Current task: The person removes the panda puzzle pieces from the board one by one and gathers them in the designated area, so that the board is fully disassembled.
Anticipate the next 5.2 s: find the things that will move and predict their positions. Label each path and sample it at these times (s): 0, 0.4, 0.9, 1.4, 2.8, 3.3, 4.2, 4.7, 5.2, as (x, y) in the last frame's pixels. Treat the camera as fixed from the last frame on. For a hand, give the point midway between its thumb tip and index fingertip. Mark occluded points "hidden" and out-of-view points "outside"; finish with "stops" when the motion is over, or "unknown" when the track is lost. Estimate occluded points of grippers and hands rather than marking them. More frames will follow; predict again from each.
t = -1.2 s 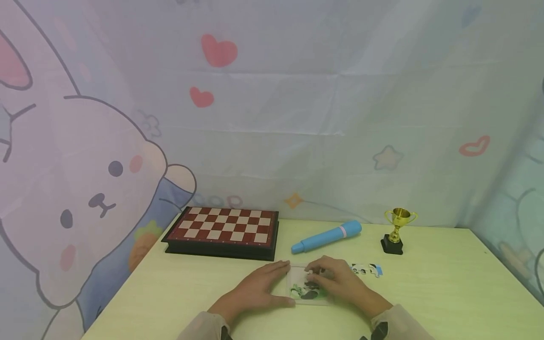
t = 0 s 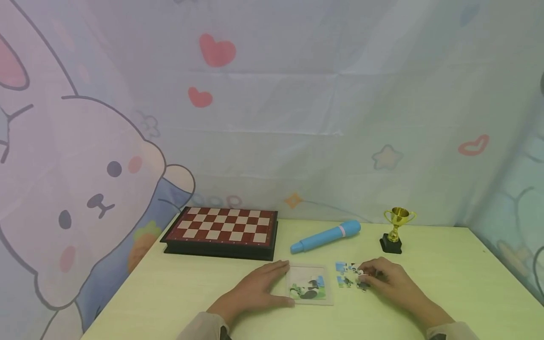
right hand: (353, 268) (353, 272) (354, 271) (353, 270) (328, 266) (310, 272) stops

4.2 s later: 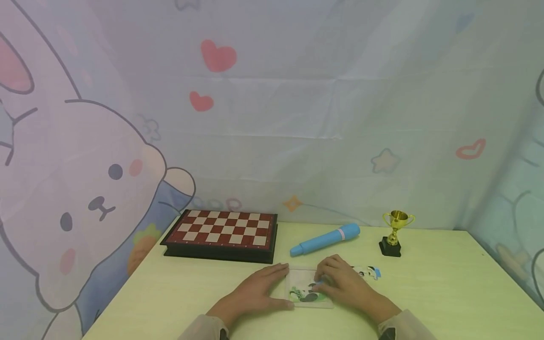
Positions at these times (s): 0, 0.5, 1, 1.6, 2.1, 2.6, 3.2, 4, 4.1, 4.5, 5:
blue and black edge puzzle piece: (318, 284) (318, 283) (318, 283) (319, 282) (320, 281) (327, 276) (356, 276) (384, 285) stops
right hand: (310, 278) (308, 276) (308, 275) (308, 278) (309, 275) (314, 271) (343, 271) (373, 276) (371, 276) stops

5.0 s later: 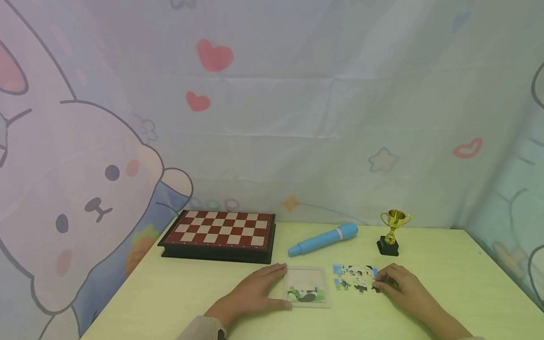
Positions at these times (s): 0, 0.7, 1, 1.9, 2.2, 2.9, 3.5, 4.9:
green leafy corner puzzle piece: (292, 295) (292, 295) (292, 295) (293, 293) (294, 293) (294, 292) (296, 291) (344, 298)
right hand: (366, 276) (332, 275) (296, 278) (289, 281) (289, 281) (289, 280) (290, 277) (337, 285)

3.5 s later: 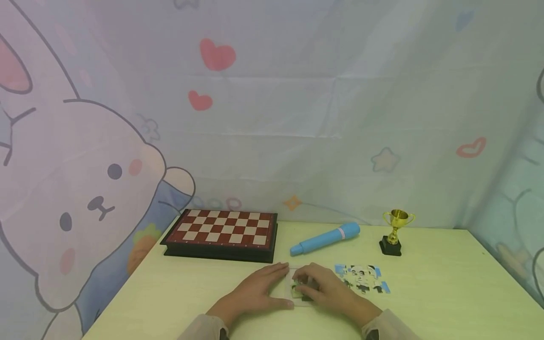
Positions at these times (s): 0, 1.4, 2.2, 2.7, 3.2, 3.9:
green leafy corner puzzle piece: (298, 290) (346, 298) (347, 302) (347, 303) hidden hidden
right hand: (292, 276) (339, 285) (338, 288) (339, 291) (328, 283) (298, 285)

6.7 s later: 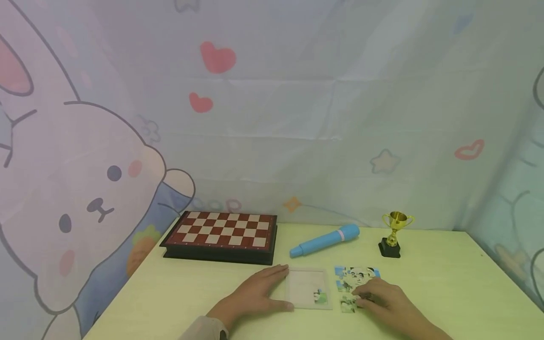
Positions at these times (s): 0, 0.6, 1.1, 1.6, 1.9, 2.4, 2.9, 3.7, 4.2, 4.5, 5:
green and blue corner puzzle piece: (320, 297) (320, 297) (320, 297) (320, 297) (321, 296) (320, 296) (320, 295) (321, 294) (335, 291) (370, 291) (393, 308)
right hand: (348, 291) (353, 293) (320, 287) (314, 287) (314, 287) (314, 287) (315, 284) (317, 284) (329, 280) (358, 282) (381, 294)

